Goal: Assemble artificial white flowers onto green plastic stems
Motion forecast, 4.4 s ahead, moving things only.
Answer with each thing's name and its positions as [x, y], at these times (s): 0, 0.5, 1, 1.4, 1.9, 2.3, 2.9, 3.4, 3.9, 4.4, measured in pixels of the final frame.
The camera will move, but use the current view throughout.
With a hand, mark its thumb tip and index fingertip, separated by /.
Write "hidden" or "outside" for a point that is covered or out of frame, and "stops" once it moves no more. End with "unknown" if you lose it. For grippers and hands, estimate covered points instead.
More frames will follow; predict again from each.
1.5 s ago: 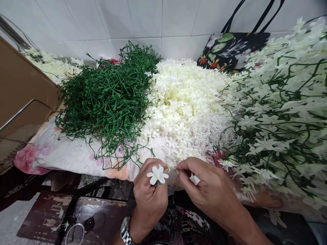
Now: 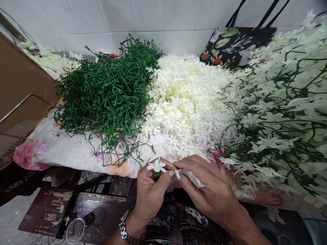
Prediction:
green stem with white blossom: [157, 168] [161, 165] [158, 167] [159, 172] [165, 174] [167, 170] [165, 171] [165, 167] [165, 172] [166, 173]
small white flower with stamens: [177, 174] [185, 170] [186, 171] [184, 175] [178, 169] [177, 167] [176, 170] [174, 167] [180, 171] [181, 175]
left hand: [172, 171]/[173, 172] [173, 167]/[178, 181] [175, 171]/[175, 174] [173, 172]/[177, 176] [170, 169]/[174, 180] [168, 170]/[173, 176] [167, 170]/[173, 178] [167, 166]/[172, 173] [171, 169]/[175, 175] [173, 171]/[176, 182]
right hand: [181, 173]/[171, 167] [191, 171]/[188, 172] [191, 172]/[188, 172] [190, 176]/[187, 178] [185, 171]/[181, 176] [182, 169]/[179, 174] [181, 171]/[176, 173] [178, 168]/[175, 172] [185, 175]/[180, 171] [190, 176]/[181, 175]

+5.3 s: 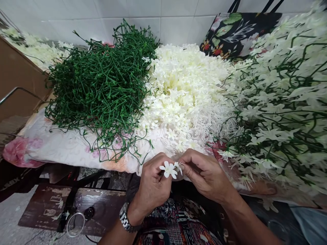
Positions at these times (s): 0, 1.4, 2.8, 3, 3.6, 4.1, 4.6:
green stem with white blossom: [169, 170] [172, 175] [164, 175] [165, 176] [169, 172] [170, 172] [164, 168]
left hand: [169, 167]/[175, 174] [169, 171]/[177, 179] [170, 169]/[176, 173] [168, 168]/[176, 172] [168, 167]/[174, 170] [167, 167]/[173, 170] [170, 165]/[179, 167]
right hand: [182, 163]/[180, 170] [181, 166]/[182, 173] [184, 169]/[181, 174] [185, 166]/[181, 171] [184, 162]/[180, 166] [184, 162]/[179, 166] [187, 161]/[184, 165]

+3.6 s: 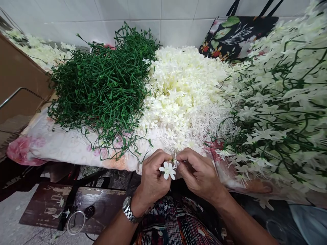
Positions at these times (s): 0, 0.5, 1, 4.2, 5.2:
green stem with white blossom: [168, 170] [169, 170] [162, 166] hidden hidden
left hand: [167, 165]/[172, 169] [166, 165]/[172, 169] [169, 163]/[177, 165] [161, 158]/[164, 159] [176, 157]/[177, 175]

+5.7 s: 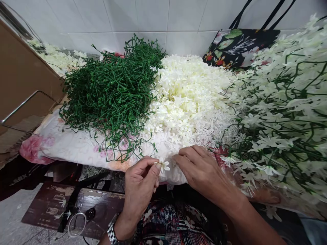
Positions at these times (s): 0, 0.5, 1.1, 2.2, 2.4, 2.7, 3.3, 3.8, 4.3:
white artificial flower head: [163, 165] [165, 163] [174, 168] [178, 175] [178, 176] [179, 178] stops
left hand: [159, 164]/[161, 167] [162, 162]/[164, 164] [169, 171]/[172, 164] [174, 173]/[175, 175] [174, 174]/[176, 174] [175, 176]/[177, 175] [176, 179]/[179, 179] [177, 176]/[182, 178] [178, 177]/[185, 181]
right hand: [184, 161]/[178, 165] [185, 168]/[180, 174] [183, 168]/[180, 175] [181, 174]/[179, 178] [180, 175]/[178, 180] [182, 177]/[180, 183] [182, 177]/[180, 181] [182, 175]/[181, 179] [185, 180]/[180, 178]

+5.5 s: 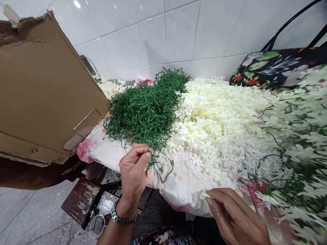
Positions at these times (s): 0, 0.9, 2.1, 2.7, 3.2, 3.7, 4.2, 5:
white artificial flower head: [205, 195] [205, 197] [217, 206] [208, 204] [209, 205] [208, 203] [208, 202] [206, 203]
green plastic stem: [155, 160] [161, 170] [202, 190] [200, 195] [202, 198] stops
left hand: [151, 153]/[150, 153] [162, 155]/[160, 156] [197, 188]/[202, 191] [200, 192]/[200, 199] [198, 196]/[201, 205] [202, 197]/[210, 209] [201, 196]/[208, 209] [200, 198]/[206, 210]
right hand: [212, 200]/[207, 196] [213, 200]/[208, 196] [225, 209]/[219, 210] [220, 206]/[214, 212] [218, 205]/[213, 213] [218, 204]/[213, 213] [217, 202]/[210, 211] [214, 200]/[210, 208]

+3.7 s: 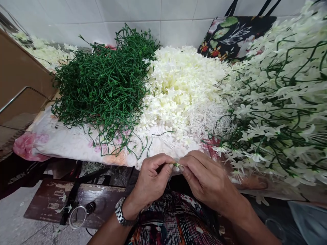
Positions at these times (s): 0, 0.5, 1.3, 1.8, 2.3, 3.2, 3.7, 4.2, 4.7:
white artificial flower head: [177, 167] [177, 165] [175, 168] [174, 160] [176, 161] [176, 160] [175, 159] [172, 162] [172, 162]
green plastic stem: [174, 164] [174, 163] [173, 164] [169, 160] [172, 161] [173, 160] [174, 159] [167, 161] [169, 162]
left hand: [172, 163]/[179, 171] [171, 163]/[178, 171] [171, 165]/[175, 173] [169, 160]/[169, 164] [170, 162]/[173, 167] [169, 159]/[175, 168] [169, 160]/[176, 168] [172, 160]/[168, 166] [174, 160]/[169, 167]
right hand: [185, 165]/[181, 173] [184, 163]/[179, 172] [182, 163]/[179, 170] [180, 165]/[177, 156] [182, 160]/[178, 163] [181, 159]/[178, 165] [180, 158]/[176, 164] [183, 163]/[176, 163] [181, 163]/[174, 166]

